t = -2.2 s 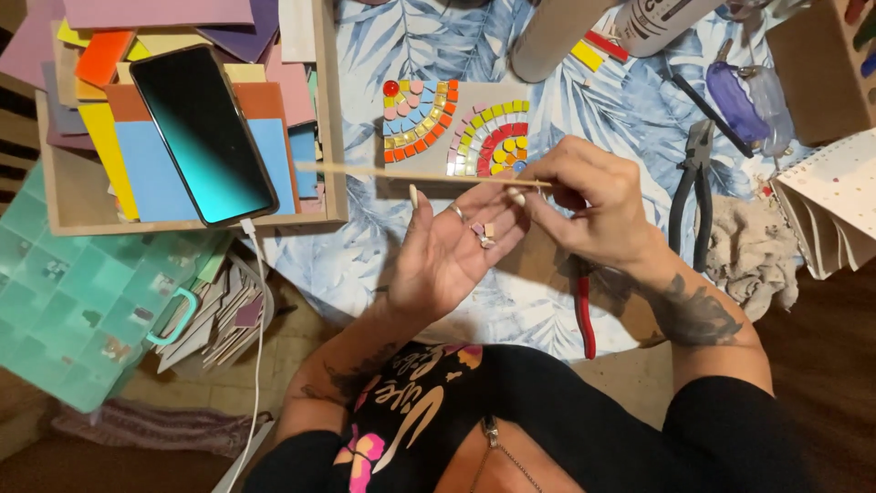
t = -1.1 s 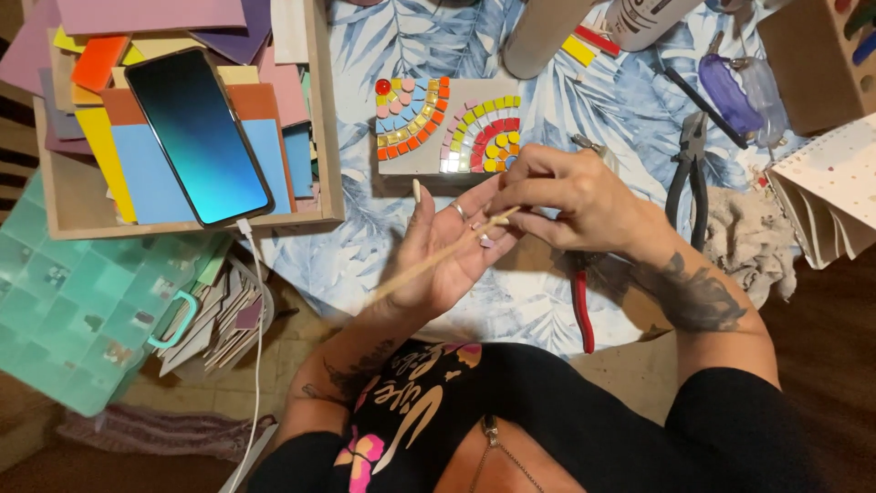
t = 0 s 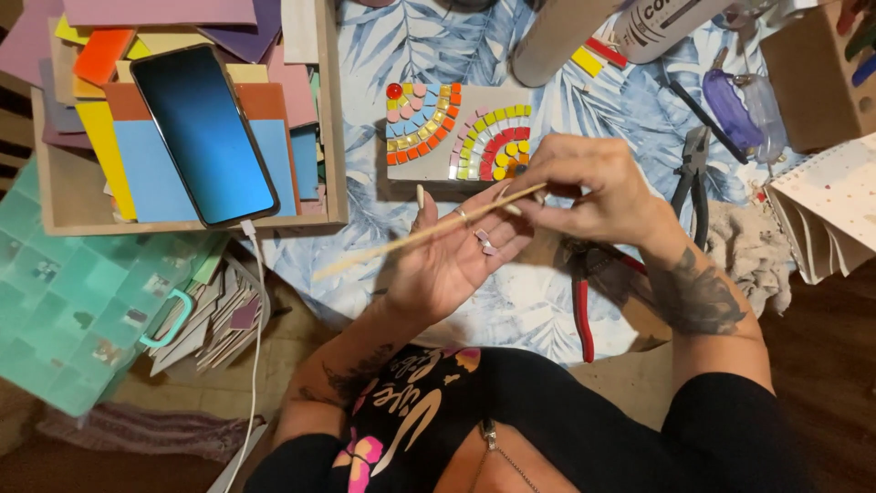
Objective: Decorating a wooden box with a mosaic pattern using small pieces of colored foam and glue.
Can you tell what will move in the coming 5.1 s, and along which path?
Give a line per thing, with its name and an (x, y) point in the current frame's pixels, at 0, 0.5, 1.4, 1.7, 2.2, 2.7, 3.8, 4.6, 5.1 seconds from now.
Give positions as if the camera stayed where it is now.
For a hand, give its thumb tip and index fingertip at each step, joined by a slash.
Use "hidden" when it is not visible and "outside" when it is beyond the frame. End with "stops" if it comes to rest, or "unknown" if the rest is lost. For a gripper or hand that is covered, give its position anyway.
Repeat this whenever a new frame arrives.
wooden skewer: (430, 231) (418, 63) (424, 74) (426, 75) (429, 77) (426, 72) (423, 173) (419, 201) (490, 20)
small pink mosaic piece: hidden (495, 99) (495, 104) (496, 103) (495, 104) (481, 110) stops
small pink mosaic piece: hidden hidden hidden hidden hidden hidden (476, 220) (501, 210) (505, 103)
small pink mosaic piece: hidden hidden hidden hidden hidden hidden (488, 232) (493, 254) (496, 268)
left hand: (422, 191)/(514, 181) (441, 210)/(527, 205) (441, 208)/(527, 203) (443, 209)/(528, 204) (445, 213)/(530, 208) (424, 200)/(516, 183) (410, 191)/(505, 161) (412, 189)/(500, 156) (460, 234)/(534, 217)
right hand: (508, 205)/(507, 191) (497, 103)/(497, 89) (502, 101)/(495, 91) (506, 97)/(499, 90) (504, 96)/(499, 92) (499, 98)/(499, 88) (511, 201)/(515, 189) (505, 216)/(510, 202) (514, 98)/(522, 91)

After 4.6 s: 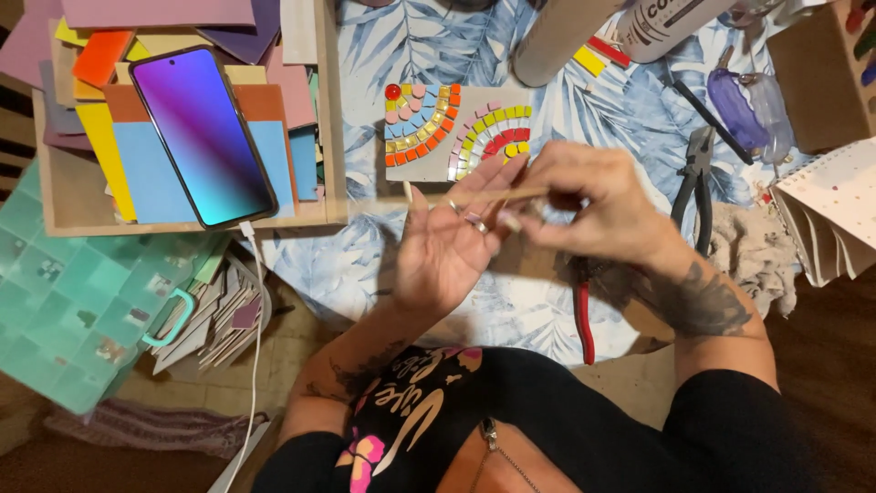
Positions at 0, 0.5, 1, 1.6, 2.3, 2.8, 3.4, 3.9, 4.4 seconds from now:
wooden skewer: (418, 204) (490, 15) (473, 13) (462, 19) (434, 139) (406, 258) (523, 12) outside outside
small pink mosaic piece: (501, 212) (507, 104) stops
small pink mosaic piece: (491, 257) (495, 272) (494, 274) (495, 270) (480, 230) (491, 240) (537, 97) (521, 95) (521, 97)
left hand: (410, 192)/(500, 158) (458, 238)/(534, 221) (456, 239)/(534, 223) (457, 237)/(534, 221) (410, 193)/(500, 164) (434, 209)/(519, 174) (440, 304)/(447, 244) (451, 282)/(448, 250) (445, 278)/(445, 245)
right hand: (504, 219)/(509, 205) (515, 100)/(523, 92) (514, 101)/(521, 94) (525, 93)/(512, 92) (534, 189)/(524, 173) (496, 238)/(502, 224) (551, 93)/(549, 83) (529, 93)/(572, 97) (532, 91)/(530, 81)

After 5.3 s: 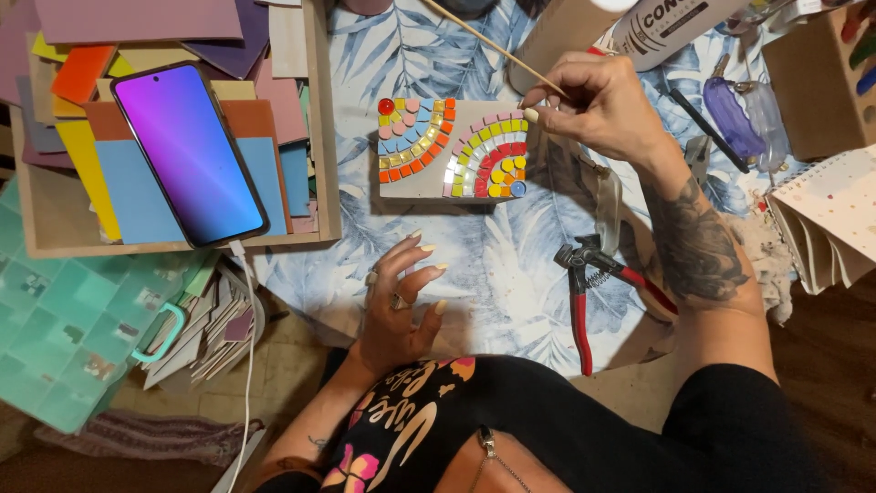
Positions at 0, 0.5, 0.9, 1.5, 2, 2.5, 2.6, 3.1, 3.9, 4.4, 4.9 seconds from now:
wooden skewer: (490, 44) (632, 107) (681, 232) (702, 259) (620, 295) stops
red-handled tile nippers: (593, 275) (593, 275) (593, 275) (593, 275) (601, 278) (685, 288) (636, 291) (563, 262) (518, 274) (516, 275) (512, 277)
narrow pink strip: (410, 256) (410, 256) (410, 256) (410, 256) (410, 256) (428, 264) (434, 267) (426, 271) stops
left hand: (441, 304)/(441, 270) (436, 310)/(436, 279) (423, 317)/(428, 297) (411, 350)/(412, 335) (427, 293)/(403, 281) (421, 291)/(413, 281) (431, 298)/(424, 288) (434, 291)/(418, 285) (436, 291)/(422, 288) (433, 291)/(420, 287) (426, 288)/(414, 287)
right hand: (527, 113)/(529, 104) (615, 138)/(604, 137) (690, 257)/(691, 239) (702, 223)/(718, 214) (560, 318)/(595, 321) (706, 354)/(694, 360) (661, 345)/(654, 346) (560, 305)/(552, 273) (552, 314)/(525, 270) stops

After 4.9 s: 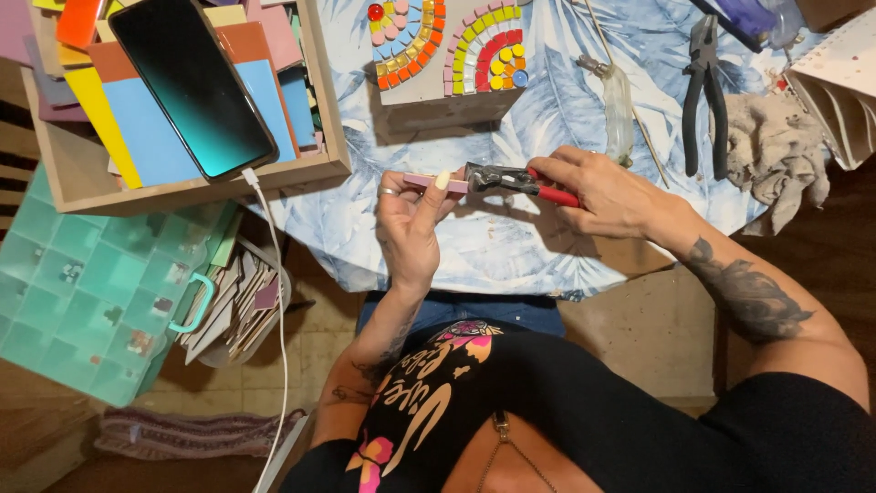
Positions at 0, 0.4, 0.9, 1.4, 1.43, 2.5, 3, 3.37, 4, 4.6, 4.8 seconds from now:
red-handled tile nippers: (526, 182) (524, 183) (523, 184) (526, 182) (527, 182) (550, 163) stops
narrow pink strip: (435, 182) (436, 183) (438, 181) (443, 179) (443, 178) (455, 181) (461, 203) (467, 199) stops
small pink mosaic piece: hidden hidden hidden hidden hidden (504, 177) (526, 57) outside outside outside outside
left hand: (437, 180)/(425, 186) (435, 181)/(423, 187) (439, 183)/(450, 165) (444, 173)/(468, 167) (445, 173)/(467, 167) (456, 165)/(486, 181) (467, 184)/(456, 181) (493, 182)/(472, 150) (464, 164)/(459, 150) (457, 154)/(455, 145) (458, 156)/(455, 145)
right hand: (564, 207)/(530, 167) (562, 208)/(527, 169) (559, 211)/(534, 180) (567, 213)/(546, 186) (567, 214)/(547, 186) (523, 193)/(523, 170) (569, 51)/(572, 45) outside outside stops

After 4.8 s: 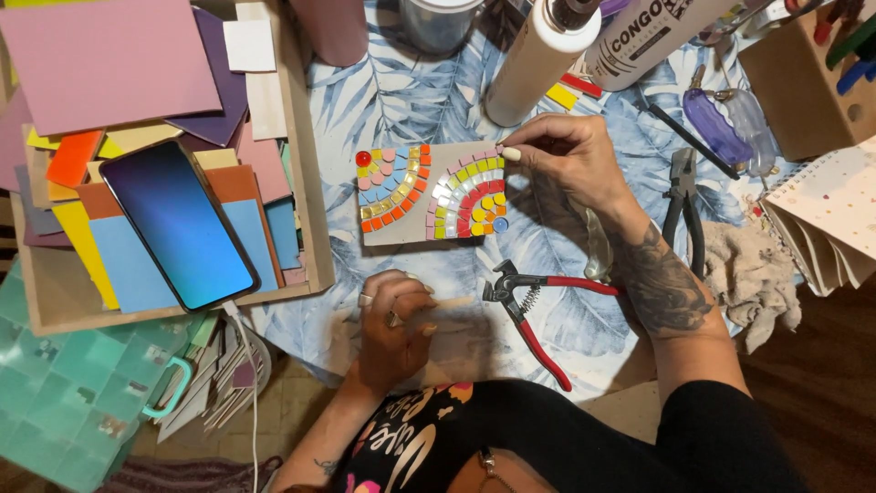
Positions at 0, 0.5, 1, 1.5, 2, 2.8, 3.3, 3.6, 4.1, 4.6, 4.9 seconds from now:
wooden skewer: (607, 232) (607, 232) (607, 232) (606, 203) (620, 175) (659, 90) (643, 89) (638, 92) (635, 94) (630, 99) (627, 102)
left hand: (433, 333)/(434, 304) (453, 286)/(494, 269) (436, 280)/(457, 298) (406, 120)/(394, 132) (379, 122)/(381, 123) (363, 140)/(375, 125) (371, 134)/(376, 117) (371, 134)/(374, 119) (377, 135)/(374, 119) stops
right hand: (502, 156)/(502, 144) (519, 304)/(503, 298) (632, 260)/(641, 254) (634, 269)/(639, 264) (716, 285)/(713, 277) (535, 140)/(524, 147) (520, 137)/(510, 151) stops

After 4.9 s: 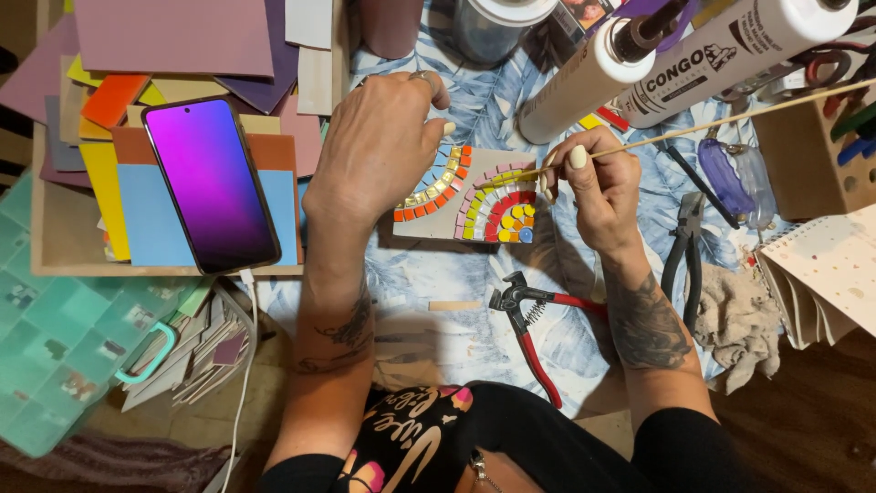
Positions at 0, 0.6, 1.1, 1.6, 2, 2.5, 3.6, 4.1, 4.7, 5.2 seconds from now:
right hand: (574, 153)/(555, 162) (561, 160)/(543, 166) (558, 164)/(540, 169) (572, 158)/(556, 161) (580, 149)/(562, 155) (585, 146)/(568, 157) (571, 153)/(552, 159) stops

